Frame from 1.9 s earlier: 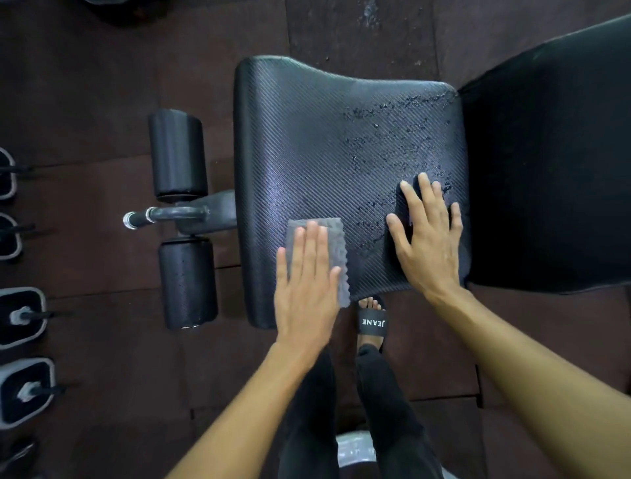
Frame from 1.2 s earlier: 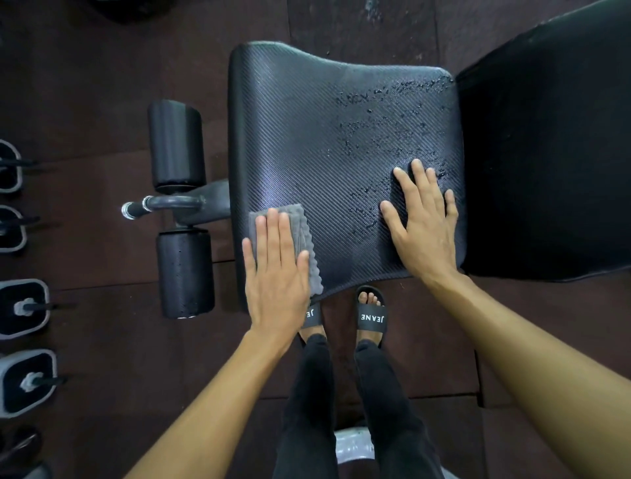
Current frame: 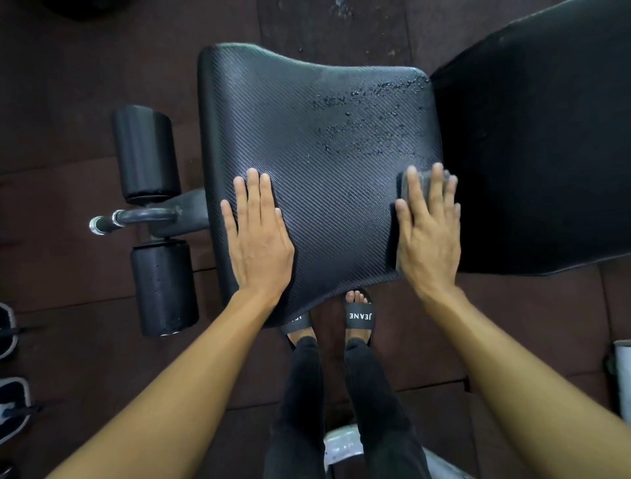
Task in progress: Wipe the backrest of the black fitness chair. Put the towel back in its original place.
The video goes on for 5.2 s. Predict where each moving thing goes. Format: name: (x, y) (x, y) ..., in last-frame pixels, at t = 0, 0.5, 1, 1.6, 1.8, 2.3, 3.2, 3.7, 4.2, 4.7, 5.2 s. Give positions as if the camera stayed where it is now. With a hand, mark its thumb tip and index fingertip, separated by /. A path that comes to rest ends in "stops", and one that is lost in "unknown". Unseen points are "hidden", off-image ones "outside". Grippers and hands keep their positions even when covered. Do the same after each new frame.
folded gray towel: (426, 215) (373, 148) (379, 222) (425, 160) (353, 166) (433, 197) (373, 195) (385, 180) outside hidden hidden
left hand: (270, 212)/(254, 178) (266, 159)/(253, 130) (263, 152)/(251, 121) (257, 162)/(247, 123) (258, 160)/(247, 124) (256, 164)/(247, 124) (263, 162)/(251, 128) (263, 168)/(254, 138) outside unknown
right hand: (405, 204)/(419, 173) (348, 142)/(351, 109) (338, 220)/(344, 185) (407, 148)/(424, 122) (310, 166)/(311, 134) (416, 192)/(430, 163) (334, 199)/(346, 158) (383, 161)/(368, 156) outside unknown

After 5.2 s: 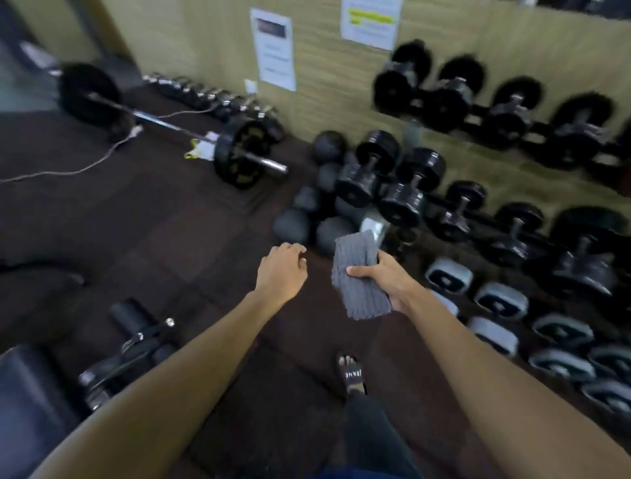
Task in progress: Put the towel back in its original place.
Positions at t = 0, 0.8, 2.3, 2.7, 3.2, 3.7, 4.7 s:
folded gray towel: (360, 276) (147, 142) outside outside outside outside outside
left hand: (301, 257)/(303, 248) (108, 158)/(109, 159) outside outside outside outside outside
right hand: (346, 270)/(350, 258) (138, 144)/(134, 138) outside outside outside outside outside

